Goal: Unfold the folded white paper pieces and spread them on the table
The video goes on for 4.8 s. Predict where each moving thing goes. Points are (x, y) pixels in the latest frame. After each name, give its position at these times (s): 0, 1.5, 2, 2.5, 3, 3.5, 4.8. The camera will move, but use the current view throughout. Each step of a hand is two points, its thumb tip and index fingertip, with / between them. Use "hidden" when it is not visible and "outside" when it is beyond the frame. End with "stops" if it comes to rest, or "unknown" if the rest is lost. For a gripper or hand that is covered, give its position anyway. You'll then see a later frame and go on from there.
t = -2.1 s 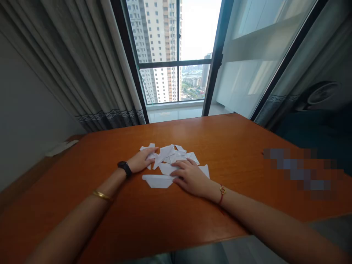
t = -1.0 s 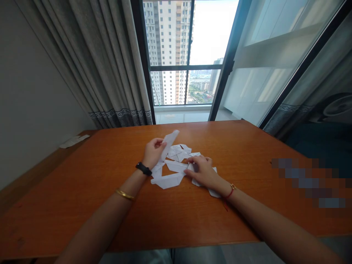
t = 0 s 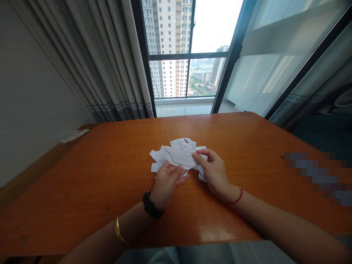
boat-shaped folded white papers: (180, 156) (178, 163) (183, 173) (185, 166) (184, 165) (180, 169) (214, 131)
left hand: (185, 164)/(181, 158) (186, 177)/(173, 148) (182, 179)/(177, 176) (180, 171)/(173, 178) (178, 170)/(175, 169) (174, 171)/(173, 171) (180, 174)/(181, 163)
right hand: (194, 154)/(197, 153) (193, 162)/(191, 159) (185, 178)/(184, 171) (190, 168)/(191, 164) (191, 167)/(194, 165) (191, 168)/(191, 169) (219, 125)/(220, 124)

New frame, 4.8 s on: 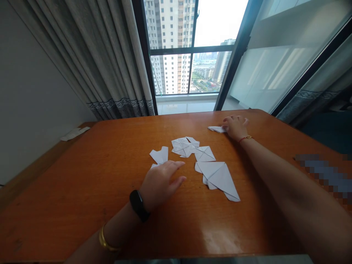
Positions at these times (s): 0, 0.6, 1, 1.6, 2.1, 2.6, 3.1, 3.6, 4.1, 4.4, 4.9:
heart-shaped folded white papers: (220, 178) (220, 178) (237, 194) (205, 163) (211, 154) (194, 162) (184, 166) (186, 170) (196, 173) (227, 140) (232, 142)
left hand: (183, 177)/(183, 164) (171, 164)/(169, 163) (173, 164)/(172, 165) (162, 161)/(154, 149) (161, 149)/(158, 149) (183, 167)/(176, 156) (184, 170)/(184, 173) (186, 176)/(185, 172) (188, 184)/(184, 186) (183, 168)/(181, 166) (184, 172)/(184, 172)
right hand: (224, 123)/(225, 122) (221, 180)/(216, 163) (232, 184)/(232, 177) (204, 165)/(204, 161) (204, 152)/(204, 154) (190, 164)/(193, 155) (187, 172)/(183, 171) (190, 169)/(192, 170) (195, 168)/(198, 164) (227, 140)/(235, 142) (234, 144)/(239, 141)

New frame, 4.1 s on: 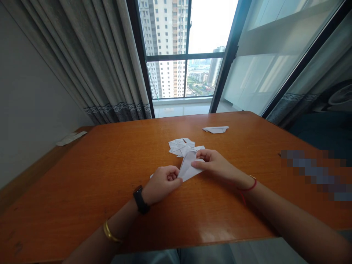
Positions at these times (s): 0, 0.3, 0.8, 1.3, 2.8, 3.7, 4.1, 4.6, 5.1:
heart-shaped folded white papers: (190, 166) (218, 139) (225, 142) stops
square folded white papers: (180, 147) (180, 147) (180, 147) (180, 147) (192, 176) (188, 187) (187, 186) (189, 190) (188, 179)
left hand: (185, 180)/(181, 183) (179, 166)/(178, 165) (180, 170)/(181, 170) (165, 171)/(156, 168) (190, 193)/(195, 184) (185, 196)/(180, 175) (183, 179)/(178, 171) (188, 204)/(179, 182) (189, 186)/(182, 159)
right hand: (191, 165)/(193, 161) (220, 139)/(227, 142) (227, 143)/(232, 141) (199, 158)/(194, 143) (206, 153)/(197, 147) (192, 159)/(197, 156) (203, 149)/(204, 147) (196, 187)/(191, 172) (191, 180)/(189, 175)

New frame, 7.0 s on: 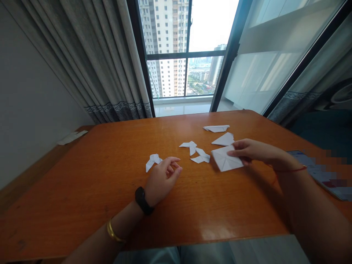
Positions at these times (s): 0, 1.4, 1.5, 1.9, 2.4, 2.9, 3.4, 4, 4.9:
square folded white papers: (227, 158) (241, 161) stops
butterfly-shaped folded white papers: (153, 161) (173, 170) (179, 173) (183, 179) (181, 181) (184, 193) (182, 171) (186, 161) (184, 163)
left hand: (180, 168)/(180, 162) (170, 170)/(169, 161) (171, 173)/(176, 163) (176, 174)/(182, 166) (184, 175)/(179, 166) (185, 198)/(186, 184) (183, 176)/(180, 173) (182, 166)/(180, 168) (187, 174)/(183, 156)
right hand: (225, 156)/(236, 158) (197, 160)/(202, 160) (195, 160)/(201, 161) (188, 168)/(186, 170) (190, 157)/(187, 149) (192, 160)/(191, 148) (187, 169)/(187, 178) (186, 166)/(185, 164) (189, 161)/(189, 171)

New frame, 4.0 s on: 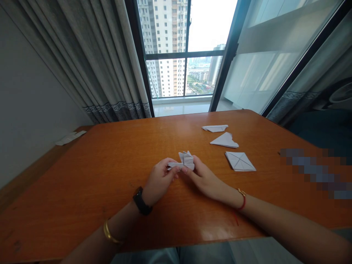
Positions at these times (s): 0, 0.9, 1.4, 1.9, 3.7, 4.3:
butterfly-shaped folded white papers: (184, 161) (181, 163) (181, 154) (183, 161) (209, 120) (209, 109)
left hand: (180, 166)/(178, 168) (185, 175)/(182, 157) (169, 155)/(172, 156) (185, 167)/(184, 172) (171, 168)/(174, 161) (167, 171)/(168, 173)
right hand: (184, 167)/(183, 164) (187, 161)/(187, 171) (193, 155)/(193, 160) (187, 163)/(191, 165) (210, 112)/(212, 111) (196, 142)/(198, 143)

